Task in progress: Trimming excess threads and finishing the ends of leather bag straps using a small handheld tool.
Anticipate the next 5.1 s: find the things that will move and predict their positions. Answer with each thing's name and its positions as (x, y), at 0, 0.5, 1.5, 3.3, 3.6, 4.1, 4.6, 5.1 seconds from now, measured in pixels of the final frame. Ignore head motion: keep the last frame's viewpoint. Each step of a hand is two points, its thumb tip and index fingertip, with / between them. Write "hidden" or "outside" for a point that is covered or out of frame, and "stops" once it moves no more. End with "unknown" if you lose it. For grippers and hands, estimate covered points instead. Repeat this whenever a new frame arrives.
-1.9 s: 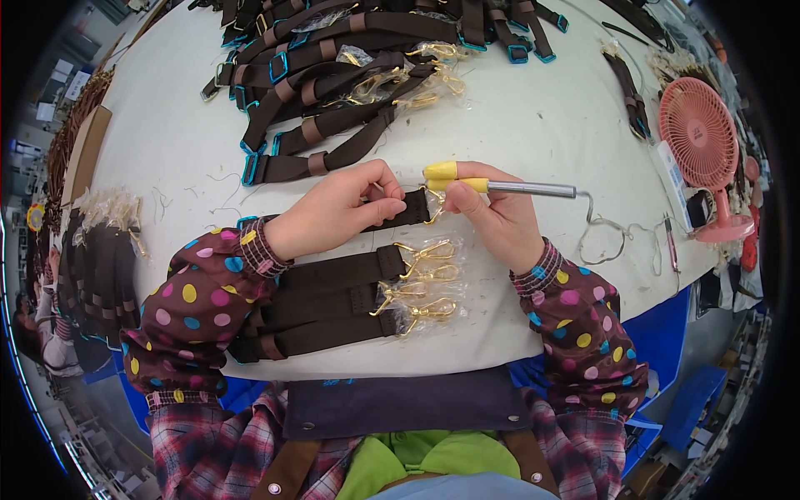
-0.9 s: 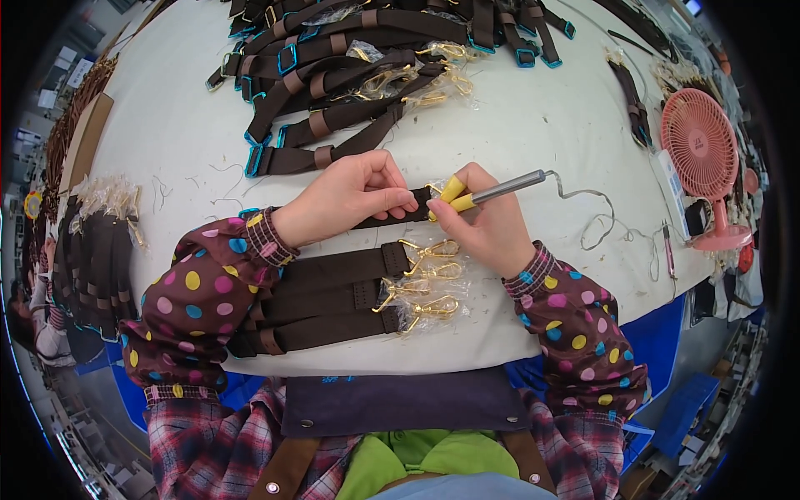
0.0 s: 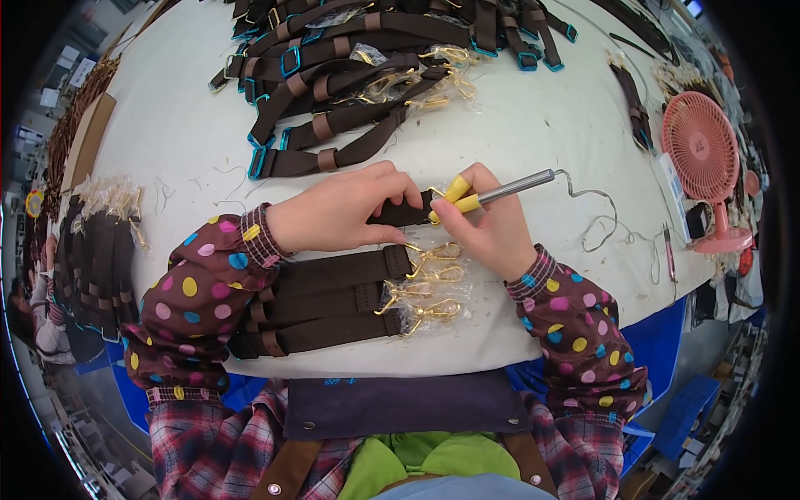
yellow and silver corded thread burner: (492, 195) (484, 195) (494, 182) (483, 178) (480, 178) (477, 180) (432, 195) (429, 186)
brown bag strap with gold clasp: (392, 214) (387, 221) (380, 215) (387, 218) (386, 219) (384, 219) (386, 195) (359, 200)
left hand: (403, 223)/(401, 204) (404, 218)/(396, 206) (408, 192)/(397, 187) (404, 194)/(395, 189) (406, 192)/(396, 188) (403, 193)/(393, 188) (389, 205)/(371, 184) (331, 211)/(330, 188)
right hand: (433, 207)/(453, 196) (427, 208)/(450, 197) (433, 187)/(454, 181) (426, 185)/(448, 179) (423, 186)/(447, 178) (422, 187)/(444, 179) (414, 184)/(421, 166) (417, 186)/(416, 165)

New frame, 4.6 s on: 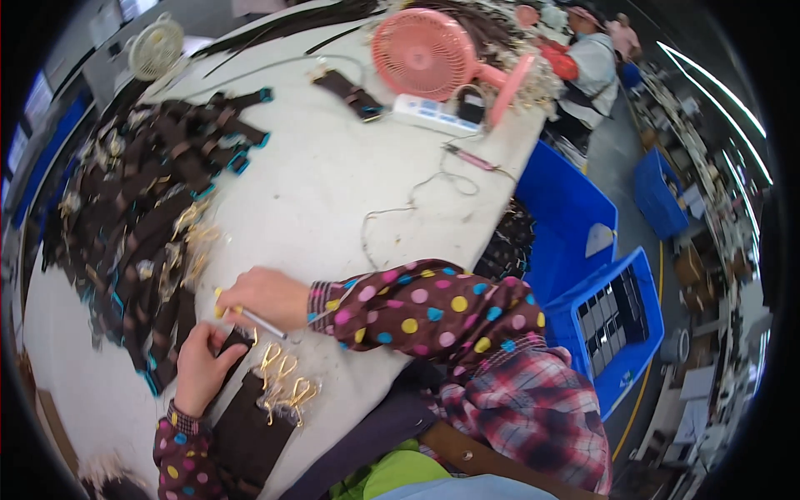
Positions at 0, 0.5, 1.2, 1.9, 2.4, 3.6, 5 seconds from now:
yellow and silver corded thread burner: (254, 319) (251, 312) (246, 318) (266, 312) (257, 303) (258, 307) (252, 298)
brown bag strap with gold clasp: (230, 343) (222, 358) (218, 364) (229, 353) (234, 364) (228, 369) (228, 372)
left hand: (240, 346)/(220, 342) (215, 377)/(202, 364) (211, 380)/(203, 367) (242, 363)/(231, 357) (237, 359)/(228, 361) (238, 360)/(230, 360) (221, 341)/(213, 345)
right hand: (236, 322)/(231, 308) (245, 320)/(231, 308) (238, 335)/(225, 316) (246, 314)/(227, 304) (236, 341)/(243, 324) (241, 342)/(248, 326) (232, 330)/(238, 314)

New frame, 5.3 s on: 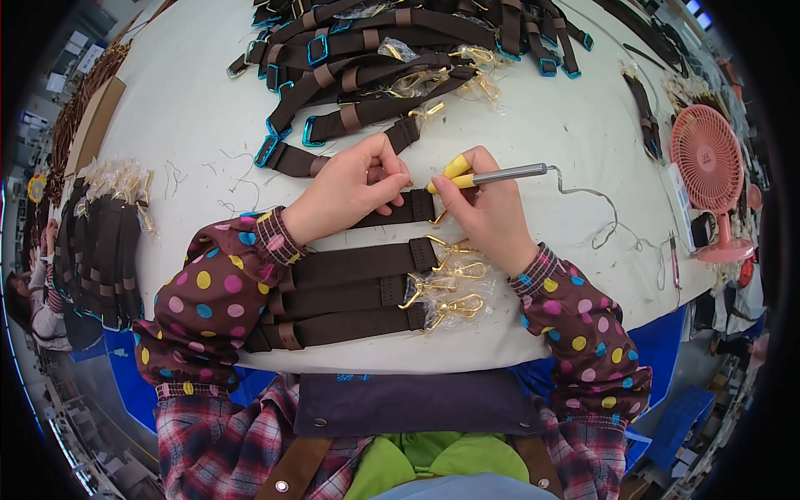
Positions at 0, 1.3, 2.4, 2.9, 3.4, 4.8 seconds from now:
yellow and silver corded thread burner: (488, 177) (502, 183) (488, 191) (487, 181) (483, 181) (504, 289)
brown bag strap with gold clasp: (381, 212) (382, 209) (384, 217) (379, 216) (378, 214) (350, 257)
left hand: (408, 180)/(393, 176) (366, 204)/(371, 185) (414, 210)/(413, 199) (410, 185)/(403, 180) (412, 184)/(401, 180) (316, 270)/(314, 253)
right hand: (434, 183)/(453, 176) (444, 183)/(460, 179) (435, 201)/(454, 192) (433, 186)/(451, 180) (430, 187)/(449, 178) (475, 277)/(475, 259)

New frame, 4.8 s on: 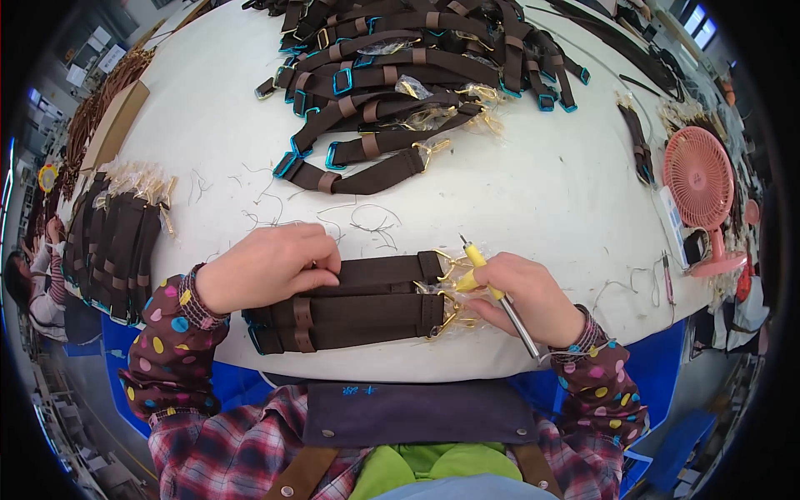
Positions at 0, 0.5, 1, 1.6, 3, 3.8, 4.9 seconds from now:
yellow and silver corded thread burner: (502, 300) (496, 201) (476, 209) (474, 218) (465, 222) (504, 199) (488, 211)
brown bag strap with gold clasp: (365, 181) (397, 204) (387, 214) (404, 214) (419, 215) (411, 220) (400, 217)
left hand: (332, 279)/(331, 263) (400, 205)/(413, 184) (366, 217)/(361, 198) (404, 239)/(421, 209) (405, 244)/(417, 242) (419, 240)/(418, 214) (412, 227)/(411, 223)
right hand: (476, 290)/(476, 273) (468, 196)/(467, 175) (450, 204)/(455, 185) (458, 224)/(454, 201) (455, 215)/(452, 206) (454, 204)/(454, 203) (439, 217)/(455, 208)

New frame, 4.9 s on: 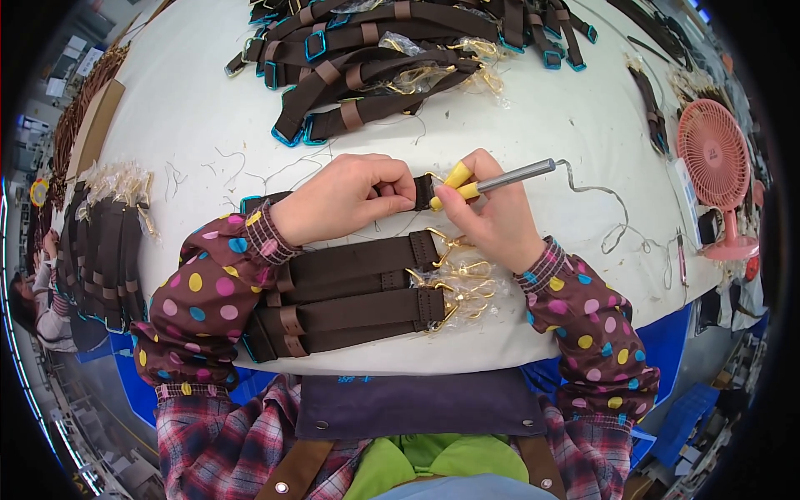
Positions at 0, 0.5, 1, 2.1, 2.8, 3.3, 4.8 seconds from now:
yellow and silver corded thread burner: (492, 184) (490, 185) hidden (484, 185) (488, 164) hidden hidden
brown bag strap with gold clasp: (390, 195) (390, 196) (391, 197) (384, 208) stops

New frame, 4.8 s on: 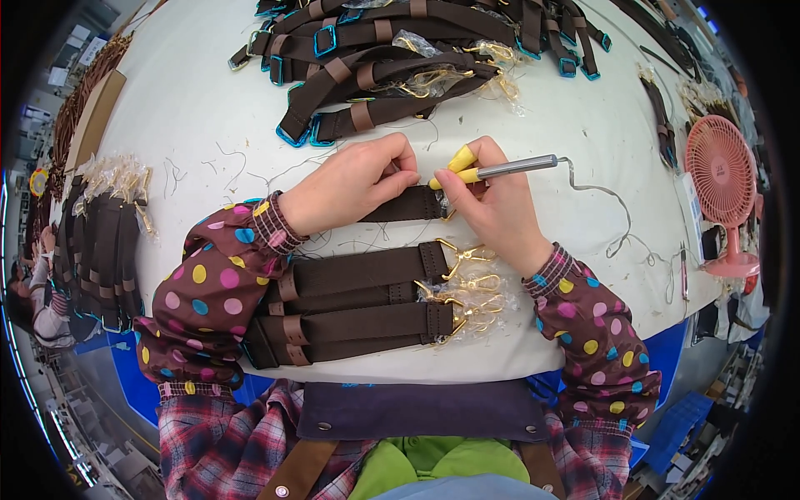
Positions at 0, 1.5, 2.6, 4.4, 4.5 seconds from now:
left hand: (413, 179)/(402, 172) (364, 227)/(377, 199) (407, 218)/(400, 212) (419, 207)/(418, 197) (420, 205)/(419, 195)

